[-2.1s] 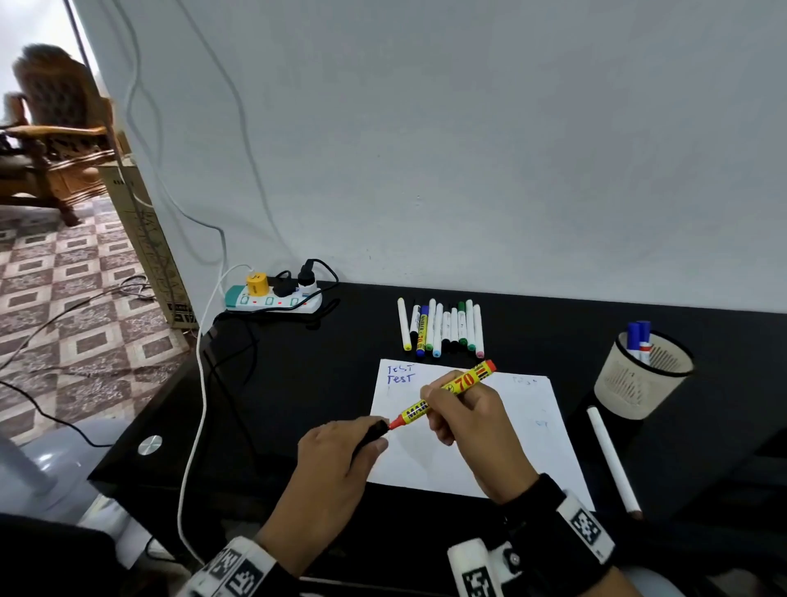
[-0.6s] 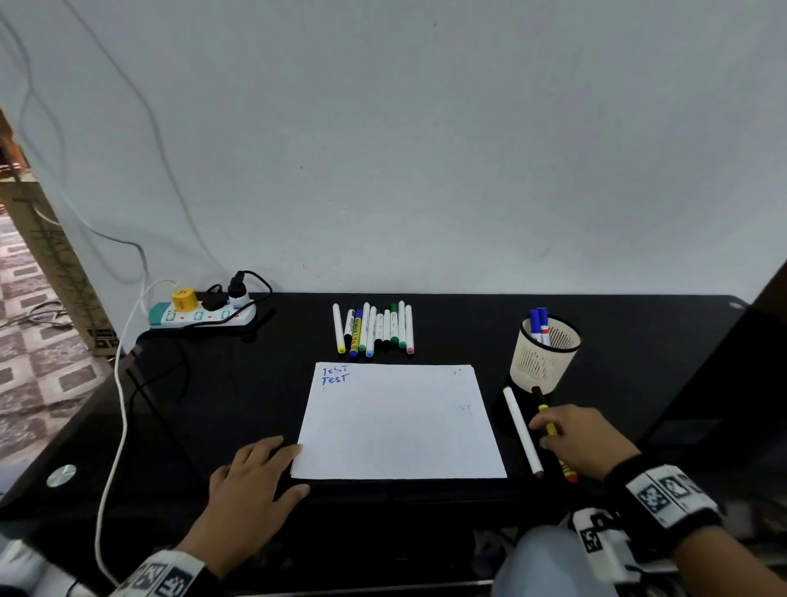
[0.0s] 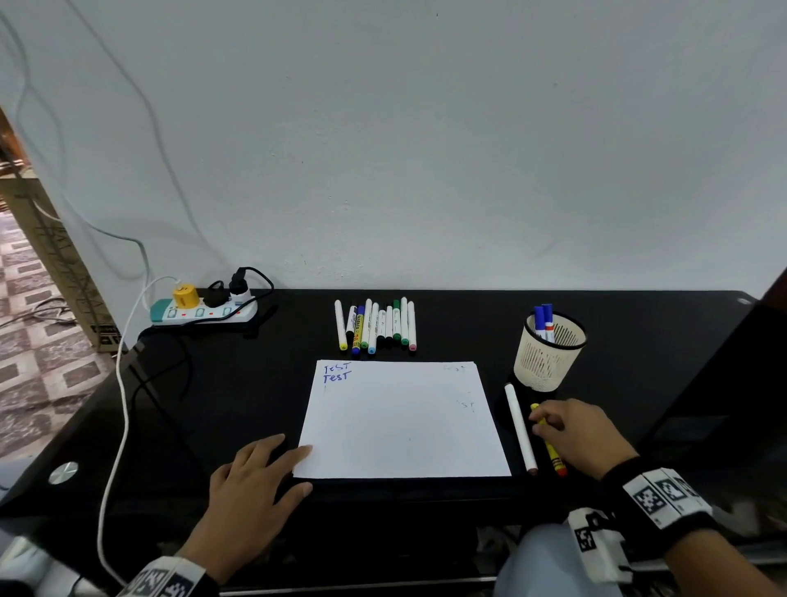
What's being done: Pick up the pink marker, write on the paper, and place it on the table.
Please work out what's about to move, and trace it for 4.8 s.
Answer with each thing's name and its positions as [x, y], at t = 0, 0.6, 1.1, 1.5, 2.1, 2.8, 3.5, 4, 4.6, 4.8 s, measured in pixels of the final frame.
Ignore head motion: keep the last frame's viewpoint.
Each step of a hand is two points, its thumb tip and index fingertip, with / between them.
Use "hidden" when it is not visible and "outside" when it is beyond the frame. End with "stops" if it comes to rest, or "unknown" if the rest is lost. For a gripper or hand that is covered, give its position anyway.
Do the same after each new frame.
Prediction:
white marker with pink end: [412, 325] [412, 325] [409, 320] [429, 317] [417, 361] [406, 342] [362, 369] stops
left hand: [305, 486]/[311, 446] [304, 485]/[309, 442] [308, 502]/[310, 475] [307, 471]/[310, 434] [386, 420]/[366, 447] [309, 452]/[303, 442] [311, 454]/[312, 417] stops
right hand: [536, 425]/[530, 420] [432, 333]/[435, 332] [410, 345]/[419, 342] [447, 315]/[449, 329] [423, 333]/[414, 353] [374, 345]/[385, 343] [336, 376]/[342, 376] [338, 376]/[344, 378] [339, 382]/[346, 383] [335, 380]/[340, 376]

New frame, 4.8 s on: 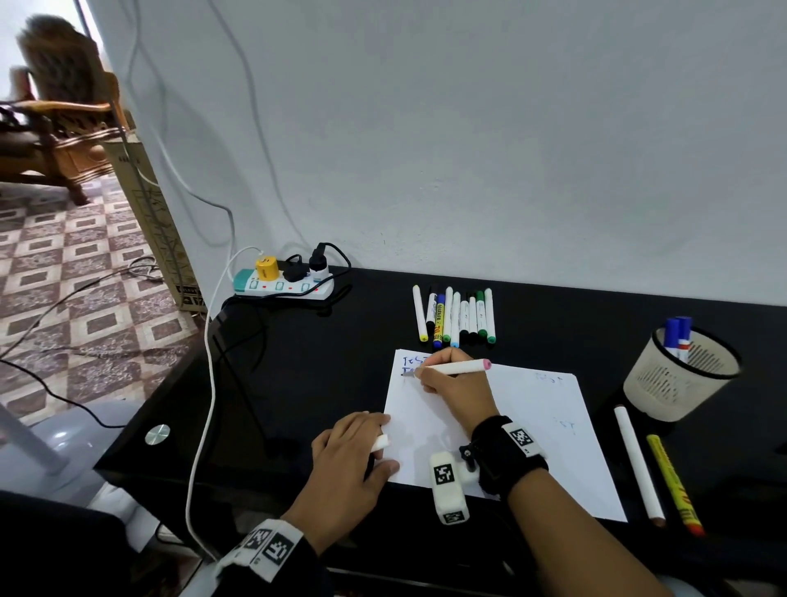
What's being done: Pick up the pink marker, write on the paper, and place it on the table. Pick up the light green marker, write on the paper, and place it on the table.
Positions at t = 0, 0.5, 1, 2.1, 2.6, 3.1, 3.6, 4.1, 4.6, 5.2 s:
white marker with pink end: [449, 368] [497, 394] [551, 408] [689, 478] [663, 484] [741, 438] [735, 501] [705, 489] stops
left hand: [396, 458]/[396, 416] [404, 442]/[415, 440] [468, 473]/[447, 483] [547, 492]/[561, 487] [573, 505]/[577, 508] [519, 474]/[518, 415] [419, 495]/[418, 449] [418, 498]/[416, 451] [423, 496]/[420, 448] [419, 492]/[417, 439]
right hand: [420, 376]/[426, 373] [469, 385]/[475, 405] [517, 399]/[524, 425] [659, 465]/[623, 473] [642, 474]/[622, 482] [706, 434]/[686, 424] [736, 501]/[699, 492] [709, 466]/[709, 475] [632, 293]/[631, 300] [490, 322]/[499, 325]

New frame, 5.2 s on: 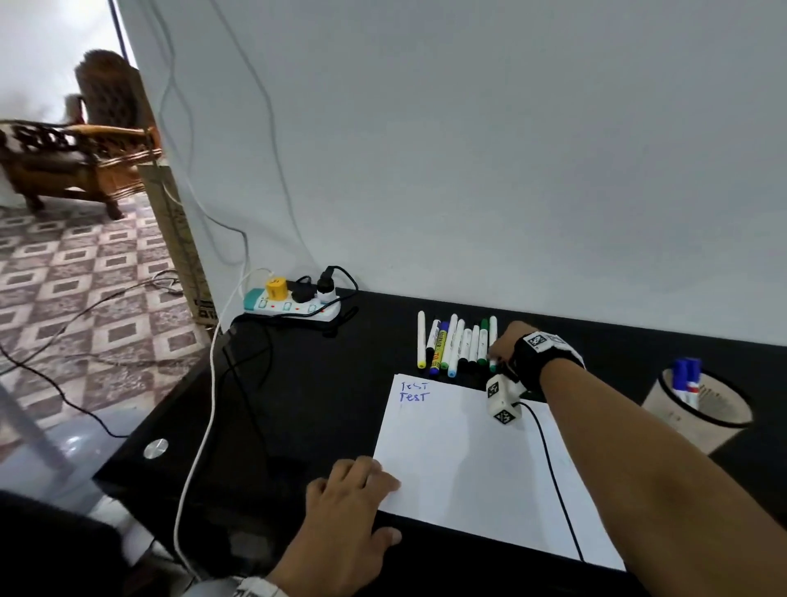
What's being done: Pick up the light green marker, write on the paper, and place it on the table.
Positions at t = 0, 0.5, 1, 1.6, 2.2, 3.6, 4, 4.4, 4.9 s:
white marker with light green end: [493, 342] [517, 327] [531, 479] [653, 387] [444, 385] [442, 391] [463, 427] [482, 460] [559, 522]
left hand: [405, 527]/[407, 471] [404, 524]/[407, 476] [485, 520]/[451, 536] [392, 501]/[358, 523] [390, 479]/[392, 438] [389, 482]/[389, 439] [386, 469]/[398, 444] [434, 493]/[426, 510] [491, 559]/outside
right hand: [491, 353]/[500, 356] [527, 338]/[529, 354] [561, 423]/[550, 433] [613, 358]/[595, 367] [427, 386]/[426, 396] [426, 391]/[424, 396] [446, 418]/[442, 432] [451, 445]/[451, 461] [514, 504]/[496, 510]

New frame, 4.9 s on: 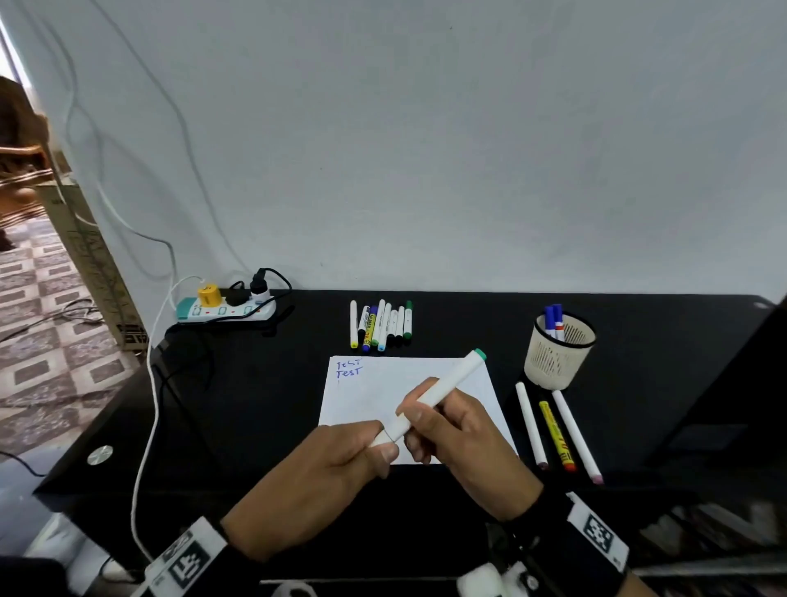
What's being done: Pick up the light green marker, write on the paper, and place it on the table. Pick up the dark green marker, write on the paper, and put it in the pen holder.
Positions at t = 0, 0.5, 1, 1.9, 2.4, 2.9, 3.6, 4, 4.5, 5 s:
white marker with light green end: [430, 398] [467, 412] [618, 438] [578, 415] hidden hidden hidden hidden [585, 432] [585, 432]
white marker with dark green cap: [408, 320] [408, 320] [408, 320] [408, 320] [408, 320] [407, 318] [422, 300] [382, 381] [378, 376] [476, 282]
left hand: [396, 442]/[380, 477] [402, 418]/[400, 396] [342, 469]/[345, 437] [340, 474]/[343, 445] [340, 472]/[344, 441] [344, 490]/[345, 458] [342, 485]/[343, 454] [350, 424]/[344, 388] [363, 413]/[353, 454] [291, 425]/[279, 464]
right hand: [409, 403]/[402, 415] [501, 414]/[497, 409] [631, 460]/[647, 471] [547, 434]/[564, 409] [501, 375]/[510, 362] [409, 328]/[415, 332] [423, 316]/[432, 324] [411, 362]/[411, 364] [369, 357]/[364, 386] [466, 272]/[457, 287]

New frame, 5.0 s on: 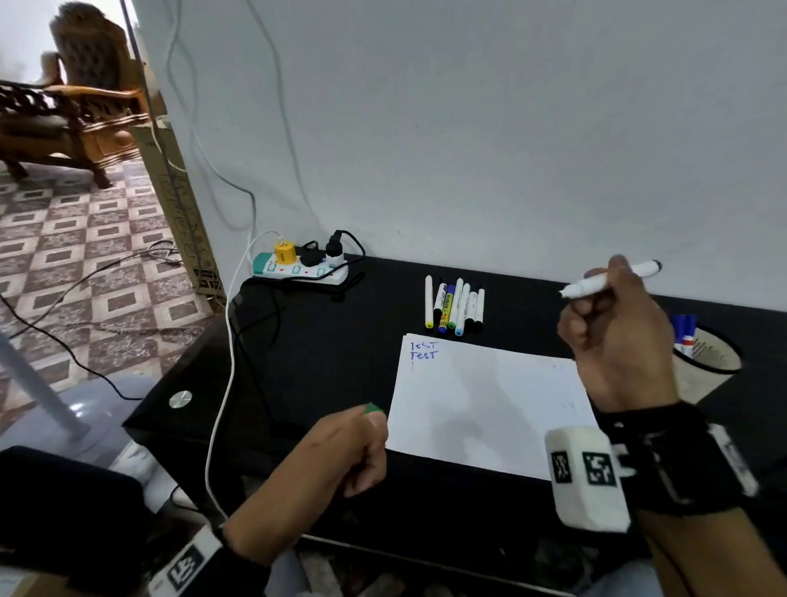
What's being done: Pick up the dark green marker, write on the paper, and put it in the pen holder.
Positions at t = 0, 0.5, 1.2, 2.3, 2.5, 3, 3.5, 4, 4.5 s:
white marker with dark green cap: [611, 278] [457, 344] [447, 351] [452, 351] [458, 348] [456, 349] [461, 347] [464, 348] [470, 347]
left hand: [387, 419]/[367, 458] [402, 419]/[401, 398] [400, 424]/[401, 407] [402, 424]/[407, 406] stops
right hand: [609, 265]/[597, 283] [434, 344]/[433, 354] [428, 355]/[436, 371] [437, 354]/[443, 367] [442, 351]/[447, 366] [441, 347]/[443, 356] [447, 348]/[448, 353] [449, 347]/[450, 354] [458, 345]/[459, 354]

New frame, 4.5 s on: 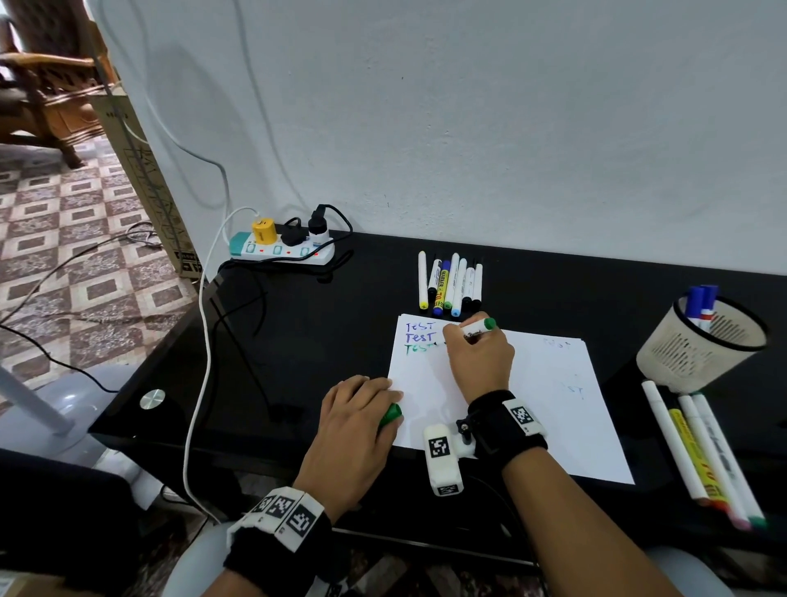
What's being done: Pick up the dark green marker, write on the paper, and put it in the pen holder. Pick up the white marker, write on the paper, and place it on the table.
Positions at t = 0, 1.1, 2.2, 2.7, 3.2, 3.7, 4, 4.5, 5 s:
white marker with dark green cap: [469, 330] [535, 383] [566, 452] [555, 419] [745, 292] [709, 302] [690, 308] stops
white marker with black cap: [477, 287] [477, 287] [477, 287] [477, 287] [477, 287] [477, 287] [477, 287] [476, 288] [497, 275]
left hand: [396, 417]/[403, 397] [507, 448]/[502, 450] [557, 511]/[500, 516] [560, 428]/[550, 417] [404, 438]/[397, 391] [401, 448]/[396, 396] stops
right hand: [456, 328]/[457, 337] [567, 369]/[541, 381] [592, 456]/[556, 462] [566, 457]/[570, 433] [749, 308]/[764, 300] [661, 264]/[668, 257] [498, 286]/[507, 293] [481, 287]/[489, 293] [500, 289]/[506, 303]

